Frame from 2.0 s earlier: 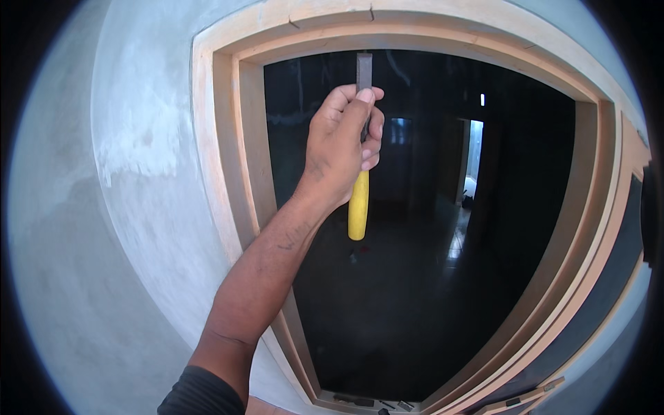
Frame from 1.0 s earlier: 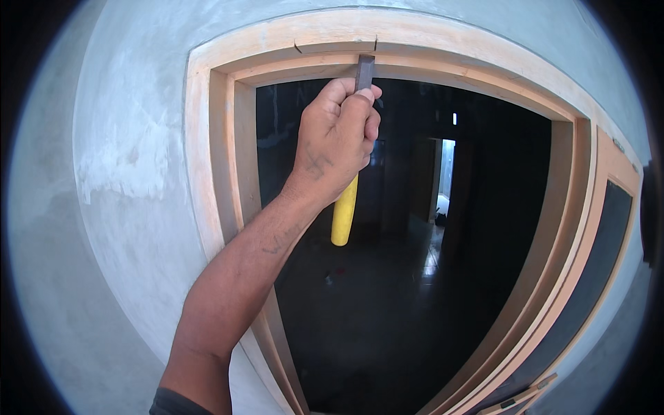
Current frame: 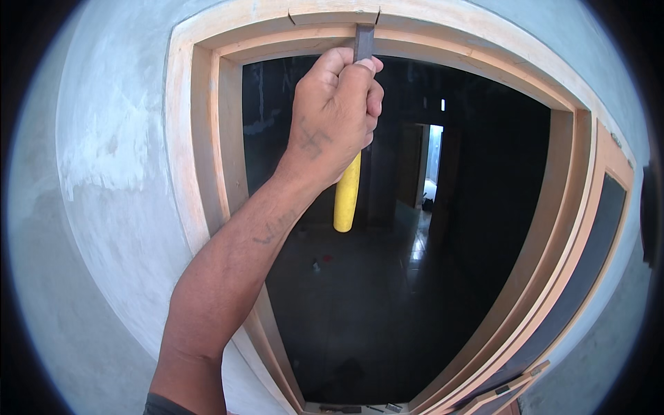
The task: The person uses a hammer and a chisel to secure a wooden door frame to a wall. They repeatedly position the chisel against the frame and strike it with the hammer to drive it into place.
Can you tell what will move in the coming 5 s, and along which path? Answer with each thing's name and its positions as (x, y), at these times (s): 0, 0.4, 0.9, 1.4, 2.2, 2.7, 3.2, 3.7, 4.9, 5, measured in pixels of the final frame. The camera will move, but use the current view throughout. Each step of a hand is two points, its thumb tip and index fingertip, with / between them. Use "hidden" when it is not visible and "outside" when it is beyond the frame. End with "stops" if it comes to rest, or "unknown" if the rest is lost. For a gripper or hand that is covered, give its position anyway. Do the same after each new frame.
narrow chisel with yellow handle: (353, 154) (357, 154) (362, 155) (363, 152) (362, 153) (361, 153) (374, 148) (385, 148) (357, 151) (360, 150)
claw hammer with wooden handle: hidden hidden (387, 405) (400, 279) (405, 253) (420, 272) (430, 281) (425, 284) (407, 244) (412, 260)
left hand: (372, 68)/(379, 71) (374, 69)/(381, 72) (375, 65)/(385, 70) (376, 61)/(387, 67) (376, 58)/(384, 67) (378, 60)/(386, 71) (385, 60)/(394, 70) (397, 60)/(404, 70) (368, 57)/(377, 69) (372, 57)/(381, 69)
right hand: outside outside (392, 412)/(397, 398) (434, 288)/(423, 274) (434, 262)/(422, 245) (450, 271)/(442, 260) (460, 282)/(448, 269) (456, 282)/(443, 273) (434, 254)/(428, 240) (441, 262)/(433, 249)

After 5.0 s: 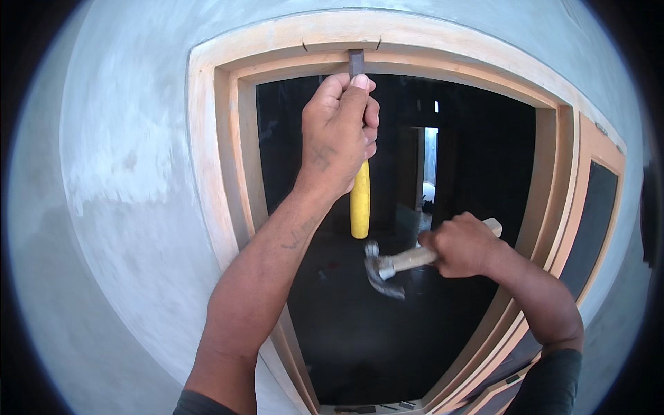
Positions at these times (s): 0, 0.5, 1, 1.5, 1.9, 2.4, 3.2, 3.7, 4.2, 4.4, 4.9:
narrow chisel with yellow handle: (361, 164) (370, 165) (384, 157) (388, 150) (387, 149) stops
claw hammer with wooden handle: (414, 258) (427, 269) (424, 270) (421, 276) (422, 276) (421, 278) (421, 279) (421, 283) stops
left hand: (367, 81)/(375, 90) (373, 84)/(381, 92) (389, 79)/(394, 88) (396, 75)/(399, 84) (395, 74)/(399, 83) (392, 76)/(397, 85) stops
right hand: (441, 258)/(433, 247) (453, 268)/(442, 258) (449, 268)/(439, 258) (446, 268)/(432, 260) (447, 269)/(434, 261) (446, 272)/(434, 264) (446, 274)/(435, 266) (446, 276)/(435, 269) stops

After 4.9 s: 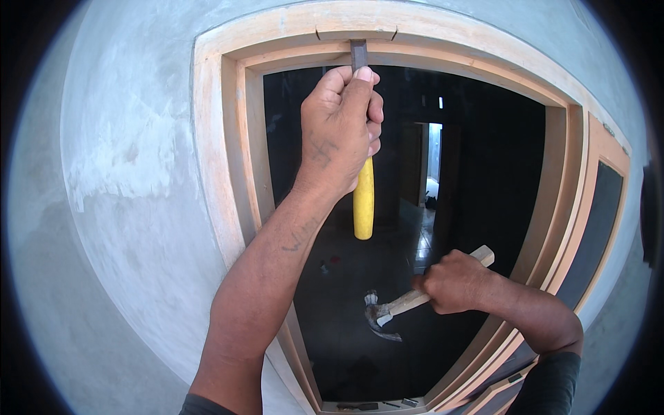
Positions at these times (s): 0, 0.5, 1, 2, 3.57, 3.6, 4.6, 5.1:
narrow chisel with yellow handle: (365, 161) (359, 162) (326, 173) (351, 167) (337, 162) (334, 165) (339, 165) (345, 163)
claw hammer with wooden handle: (411, 300) (409, 306) (392, 241) (418, 281) (395, 298) (390, 286) (402, 261) (412, 267)
left hand: (372, 74)/(380, 84) (363, 74)/(370, 82) (327, 80)/(339, 89) (352, 74)/(363, 87) (342, 71)/(351, 84) (338, 72)/(348, 85) (342, 75)/(352, 88) (344, 74)/(354, 86)
right hand: (438, 294)/(426, 286) (439, 288)/(427, 283) (417, 254)/(414, 237) (450, 277)/(440, 269) (420, 277)/(411, 265) (419, 272)/(411, 259) (434, 260)/(423, 249) (441, 265)/(431, 256)

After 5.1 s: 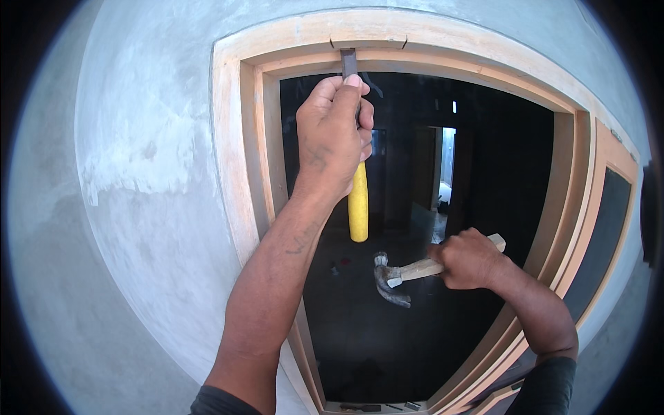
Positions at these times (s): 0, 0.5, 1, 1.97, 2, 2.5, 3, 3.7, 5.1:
narrow chisel with yellow handle: (359, 166) (359, 164) (358, 163) (351, 164) (349, 165) (330, 167) (335, 160) (324, 165) (351, 161)
claw hammer with wooden handle: (421, 269) (421, 271) (421, 274) (389, 292) (383, 257) (383, 256) (395, 287) (381, 240) (424, 274)
left hand: (360, 81)/(368, 93) (358, 82)/(367, 95) (358, 80)/(367, 93) (357, 78)/(364, 90) (353, 77)/(361, 89) (333, 76)/(344, 91) (343, 72)/(354, 89) (328, 75)/(338, 90) (361, 77)/(366, 93)
right hand: (449, 268)/(440, 259) (448, 272)/(436, 259) (448, 273)/(437, 262) (414, 278)/(405, 268) (410, 263)/(403, 251) (407, 268)/(405, 254) (425, 282)/(413, 273) (410, 247)/(404, 234) (452, 275)/(443, 263)

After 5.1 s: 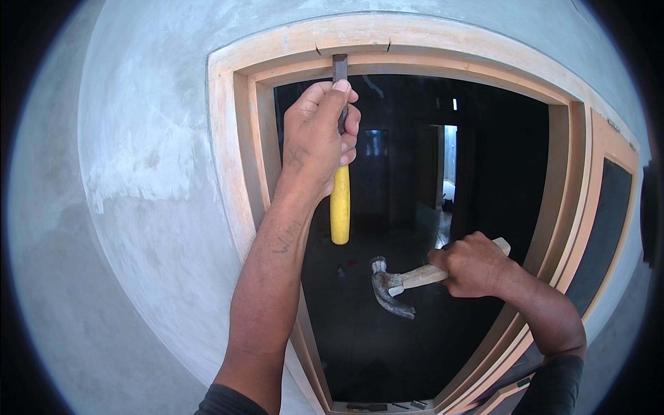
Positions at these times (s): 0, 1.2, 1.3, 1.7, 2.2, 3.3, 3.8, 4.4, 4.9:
narrow chisel with yellow handle: (341, 168) (328, 171) (321, 169) (337, 173) (348, 295) outside outside (412, 413) (368, 400)
claw hammer with wooden handle: (423, 275) (385, 258) (392, 238) (432, 289) (457, 379) outside outside outside (380, 408)
wide chisel with wooden handle: (367, 407) (367, 407) (367, 407) (367, 407) (367, 407) (367, 407) (367, 407) (373, 413) outside
left hand: (345, 85)/(353, 100) (321, 81)/(332, 95) (315, 84)/(326, 98) (346, 91)/(354, 107) (363, 249)/(368, 252) outside (389, 412)/(387, 414) outside/(368, 414) outside
right hand: (452, 275)/(442, 264) (416, 265)/(412, 255) (419, 250)/(416, 238) (461, 292)/(456, 279) (457, 389)/(460, 381) outside outside outside (387, 411)/(383, 408)

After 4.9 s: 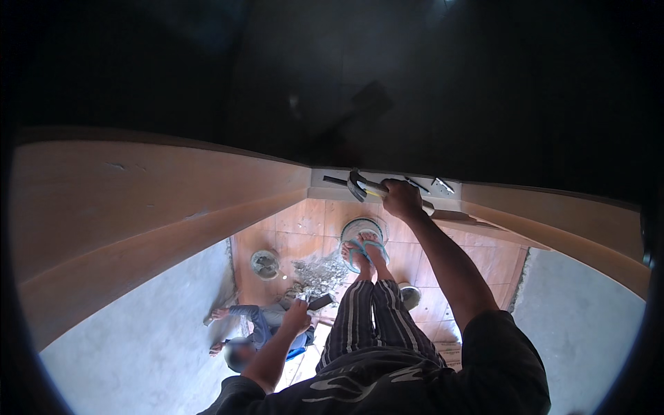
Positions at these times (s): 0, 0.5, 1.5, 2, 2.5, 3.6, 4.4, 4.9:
narrow chisel with yellow handle: (362, 187) (357, 182) (356, 200) stops
claw hammer with wooden handle: (378, 188) (371, 184) (467, 223) (475, 211) (464, 221) (460, 229) hidden hidden
wide chisel with wooden handle: (312, 305) (319, 305) (392, 245) hidden hidden hidden hidden hidden
left hand: (307, 316)/(306, 306) (316, 315)/(312, 307) (384, 325)/(413, 201) unknown
right hand: (388, 195)/(382, 187) (378, 191)/(374, 181) (451, 237)/(470, 223) (466, 238)/(478, 215) (453, 247)/(469, 220) (448, 256)/(463, 229) unknown

